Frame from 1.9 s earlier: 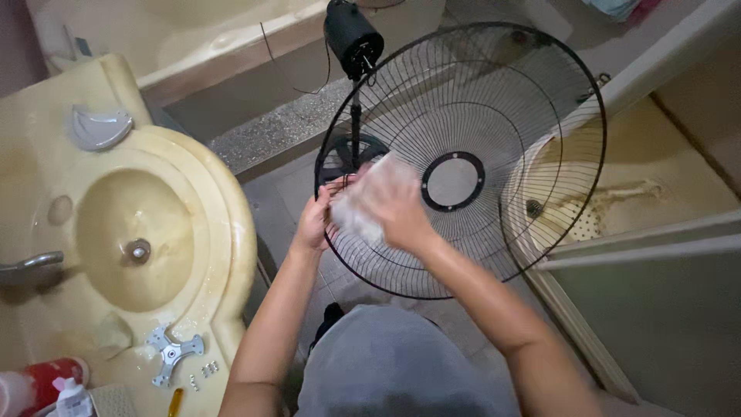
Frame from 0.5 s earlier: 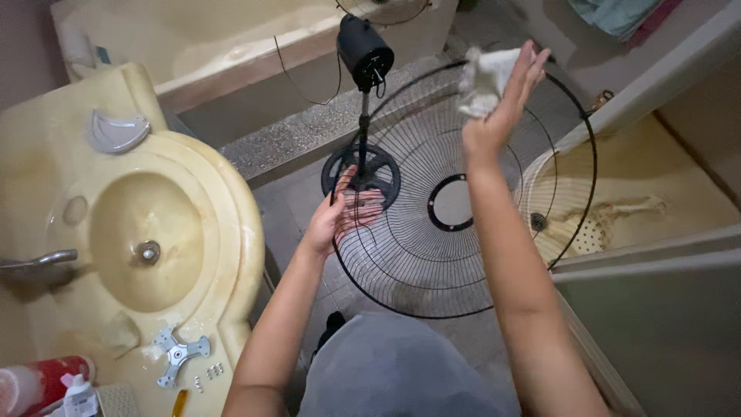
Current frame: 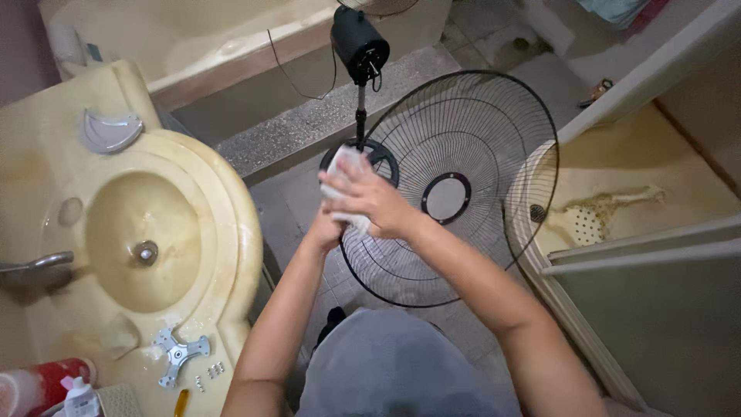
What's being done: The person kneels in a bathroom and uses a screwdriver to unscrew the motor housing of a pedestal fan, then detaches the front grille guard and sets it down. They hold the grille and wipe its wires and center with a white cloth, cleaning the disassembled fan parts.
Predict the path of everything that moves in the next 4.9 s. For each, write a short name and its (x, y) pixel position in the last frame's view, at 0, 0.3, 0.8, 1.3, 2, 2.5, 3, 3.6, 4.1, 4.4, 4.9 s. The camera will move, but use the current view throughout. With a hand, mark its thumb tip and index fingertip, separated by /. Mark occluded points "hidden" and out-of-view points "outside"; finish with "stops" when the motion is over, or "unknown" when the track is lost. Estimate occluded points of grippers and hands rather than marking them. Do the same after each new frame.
black wire fan grille: (447, 192) (450, 189) (453, 166) (448, 176) (453, 173) (451, 173) (443, 170) (448, 167) (453, 172) (462, 181) (449, 170)
white cleaning cloth: (346, 188) (420, 140) (354, 167) (384, 159) (352, 217) (479, 106) (358, 218) (487, 122) (367, 231) (458, 122) (358, 220)
left hand: (357, 208)/(355, 175) (336, 192)/(345, 169) (341, 179)/(357, 170) (318, 186)/(340, 168) (310, 188)/(333, 172) (311, 183)/(338, 162) (310, 178)/(336, 160) (301, 183)/(329, 159) (315, 180)/(342, 160) (327, 183)/(351, 165) (319, 178)/(340, 158)
right hand: (349, 219)/(328, 201) (425, 139)/(419, 128) (350, 181)/(353, 145) (399, 156)/(383, 150) (364, 233)/(339, 225) (469, 130)/(475, 92) (363, 233)/(343, 214) (459, 134)/(482, 102) (359, 252)/(348, 226) (444, 136)/(463, 104) (361, 243)/(342, 220)

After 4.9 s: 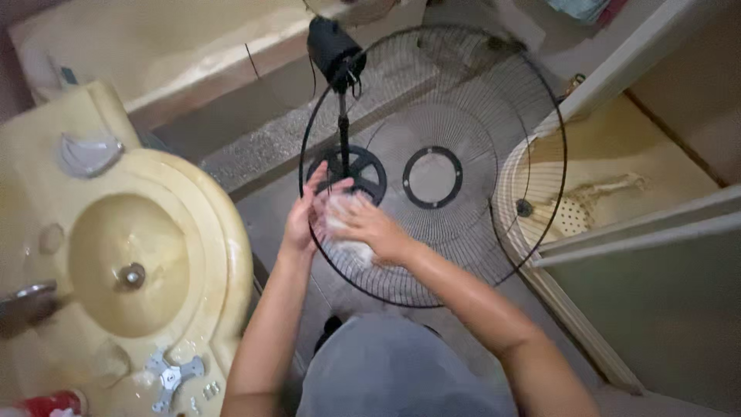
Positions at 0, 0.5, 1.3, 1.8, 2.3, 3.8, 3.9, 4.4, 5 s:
black wire fan grille: (433, 171) (458, 198) (438, 178) (435, 176) (434, 182) (357, 141) (359, 142) (379, 149) (397, 112)
white cleaning cloth: (347, 227) (439, 82) (416, 119) (336, 216) (421, 123) (548, 163) (524, 165) (506, 173) (489, 188)
left hand: (305, 188)/(325, 167) (351, 220)/(362, 172) (316, 193)/(333, 170) (306, 190)/(336, 173) (303, 200)/(332, 177) (236, 203)/(260, 171) (235, 202)/(260, 170) (252, 197)/(275, 168) (317, 192)/(321, 178)
right hand: (352, 250)/(331, 228) (417, 97)/(440, 46) (415, 133)/(429, 95) (345, 239)/(319, 213) (419, 142)/(406, 122) (543, 164)/(563, 146) (530, 169)/(531, 156) (500, 176)/(507, 157) (484, 179)/(493, 174)

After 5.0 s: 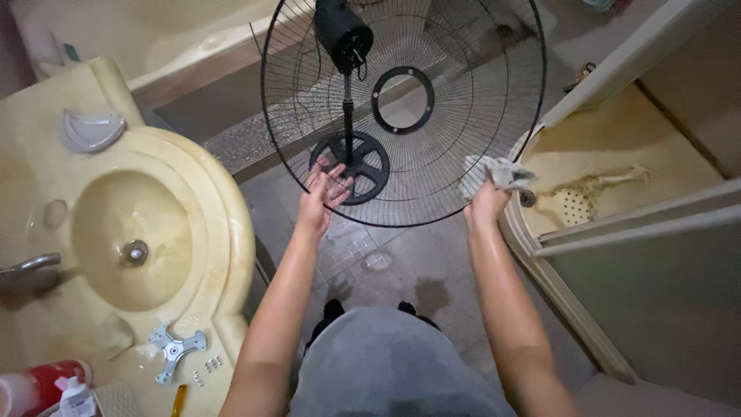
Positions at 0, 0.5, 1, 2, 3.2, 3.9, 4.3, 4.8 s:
black wire fan grille: (403, 95) (373, 121) (440, 155) (463, 184) (435, 175) (439, 189) (425, 165) (420, 149)
white cleaning cloth: (493, 175) (516, 174) (447, 102) (448, 108) (354, 194) (371, 129) (388, 171) (404, 170)
left hand: (319, 174)/(324, 160) (269, 178)/(294, 164) (309, 184)/(334, 170) (334, 180)/(362, 176) (335, 203)/(344, 167) (351, 215)/(360, 172) (309, 181)/(327, 169) (289, 185)/(319, 170)
right hand: (489, 165)/(497, 161) (494, 170)/(499, 163) (457, 125)/(466, 94) (445, 132)/(447, 85) (363, 216)/(341, 192) (376, 153)/(365, 115) (405, 186)/(386, 160) (398, 194)/(389, 153)

